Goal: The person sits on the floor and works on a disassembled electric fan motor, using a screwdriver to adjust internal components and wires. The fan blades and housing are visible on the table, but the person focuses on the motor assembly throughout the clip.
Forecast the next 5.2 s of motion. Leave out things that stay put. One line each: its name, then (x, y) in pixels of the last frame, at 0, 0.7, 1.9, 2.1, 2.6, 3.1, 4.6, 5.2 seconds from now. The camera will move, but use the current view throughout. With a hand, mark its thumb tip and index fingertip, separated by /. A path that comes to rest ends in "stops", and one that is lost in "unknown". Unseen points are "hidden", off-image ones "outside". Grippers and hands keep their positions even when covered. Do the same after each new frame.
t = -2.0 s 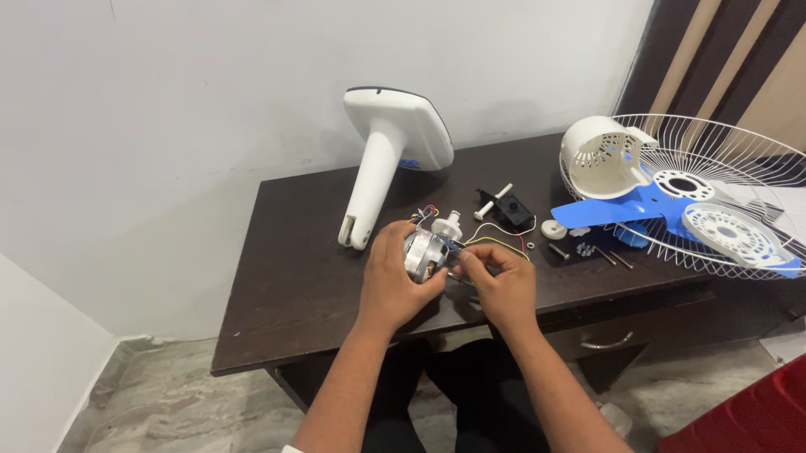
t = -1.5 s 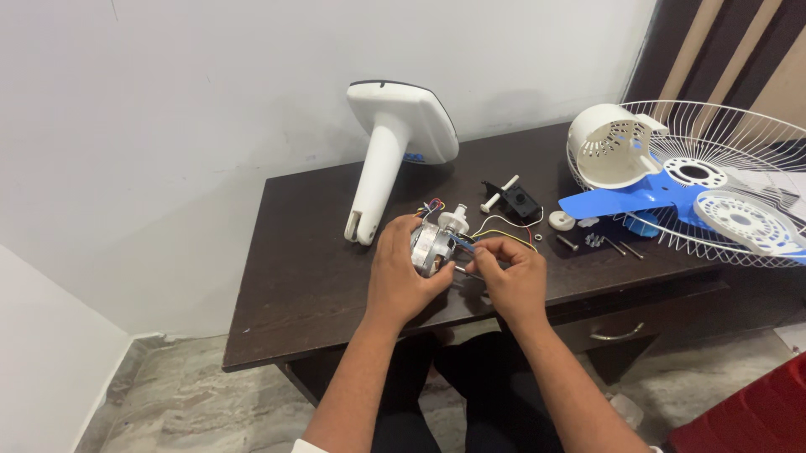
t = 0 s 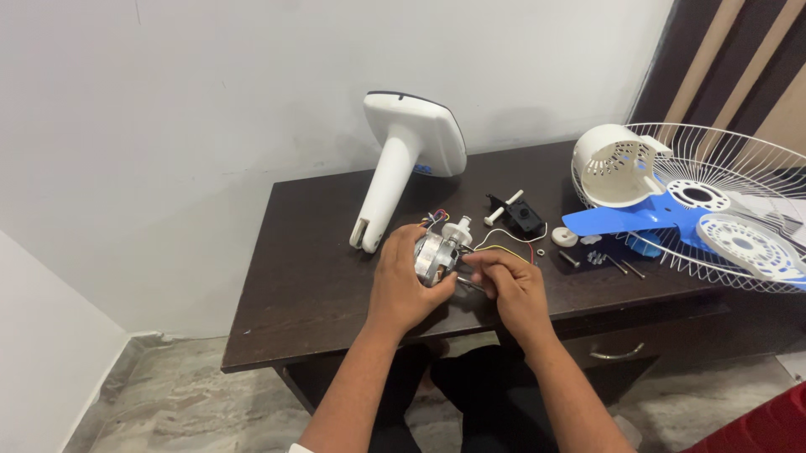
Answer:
right hand: (488, 269)/(466, 259) (506, 252)/(536, 224) (479, 262)/(474, 269) (479, 263)/(475, 264) (483, 268)/(475, 253) (478, 275)/(470, 257) (476, 268)/(472, 258) (489, 264)/(482, 245)

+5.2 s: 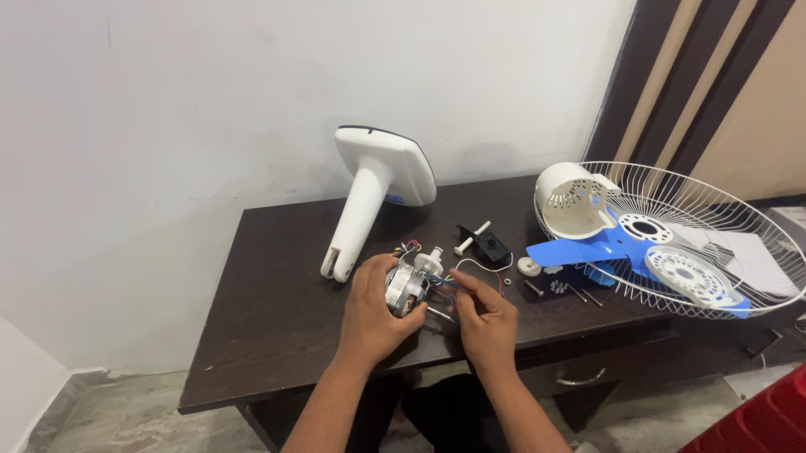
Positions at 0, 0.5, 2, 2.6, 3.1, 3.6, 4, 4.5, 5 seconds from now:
right hand: (459, 291)/(452, 272) (458, 289)/(451, 283) (453, 290)/(451, 288) (455, 280)/(446, 276) (451, 279)/(448, 265) (450, 282)/(445, 275) (447, 277)/(439, 271) (446, 283)/(440, 270) (474, 279)/(466, 269)

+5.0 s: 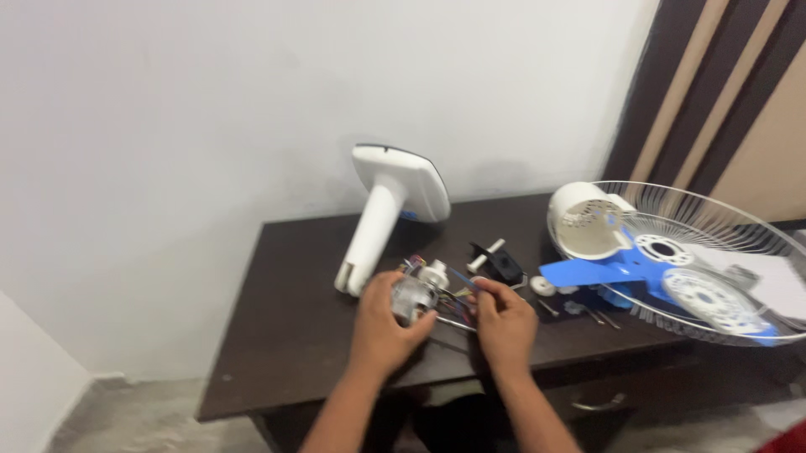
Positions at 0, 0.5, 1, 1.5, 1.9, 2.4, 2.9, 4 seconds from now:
right hand: (485, 291)/(477, 280) (492, 289)/(481, 276) (492, 279)/(485, 272) (435, 278)/(441, 281) (436, 283)/(437, 281) (433, 284)/(434, 284) (435, 284)/(436, 284) (438, 284)/(435, 277)

